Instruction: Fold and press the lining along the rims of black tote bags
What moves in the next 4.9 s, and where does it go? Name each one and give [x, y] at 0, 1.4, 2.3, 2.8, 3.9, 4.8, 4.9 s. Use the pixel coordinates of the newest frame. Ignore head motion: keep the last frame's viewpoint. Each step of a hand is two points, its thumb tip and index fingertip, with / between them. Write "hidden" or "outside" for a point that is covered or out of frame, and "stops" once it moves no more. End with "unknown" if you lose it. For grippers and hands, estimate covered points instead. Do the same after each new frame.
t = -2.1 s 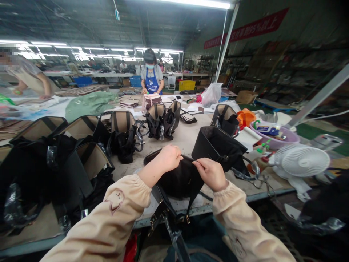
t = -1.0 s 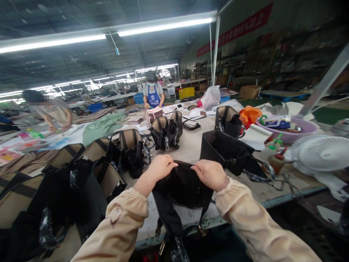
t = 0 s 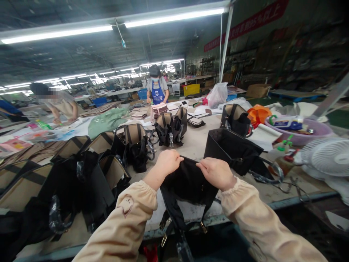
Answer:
black tote bag with lining: [187, 189] [194, 201] [195, 203] [197, 203] [194, 200] [182, 198] [184, 198]
left hand: [183, 158]/[178, 161] [191, 176]/[190, 174] [188, 166]/[183, 168] [188, 165]/[183, 166] [185, 163]/[181, 165] [175, 173]/[177, 166] [177, 171]/[177, 167]
right hand: [198, 163]/[204, 170] [204, 174]/[210, 181] [202, 176]/[210, 184] [200, 177]/[209, 185] [188, 166]/[198, 172] [186, 165]/[191, 170] [186, 165]/[191, 169]

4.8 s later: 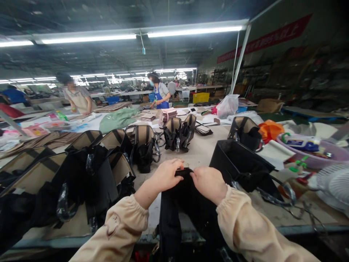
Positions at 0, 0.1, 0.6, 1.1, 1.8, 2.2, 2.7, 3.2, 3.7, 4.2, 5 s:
left hand: [182, 178]/[184, 171] [183, 177]/[184, 172] [185, 170]/[181, 172] [185, 169]/[181, 172] [184, 169]/[180, 172] [183, 170]/[180, 172] [178, 175]/[177, 168] [179, 174]/[179, 172] [179, 174]/[181, 173] [180, 171]/[177, 175] [179, 168]/[175, 174]
right hand: [193, 172]/[197, 178] [193, 172]/[197, 177] [193, 173]/[197, 178] [193, 173]/[197, 178] [188, 170]/[194, 175] [189, 169]/[193, 173] stops

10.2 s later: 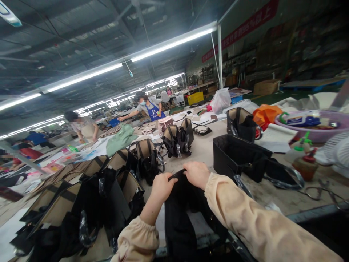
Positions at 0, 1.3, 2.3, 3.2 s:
black tote bag with lining: [189, 207] [189, 206] [191, 206] [190, 199]

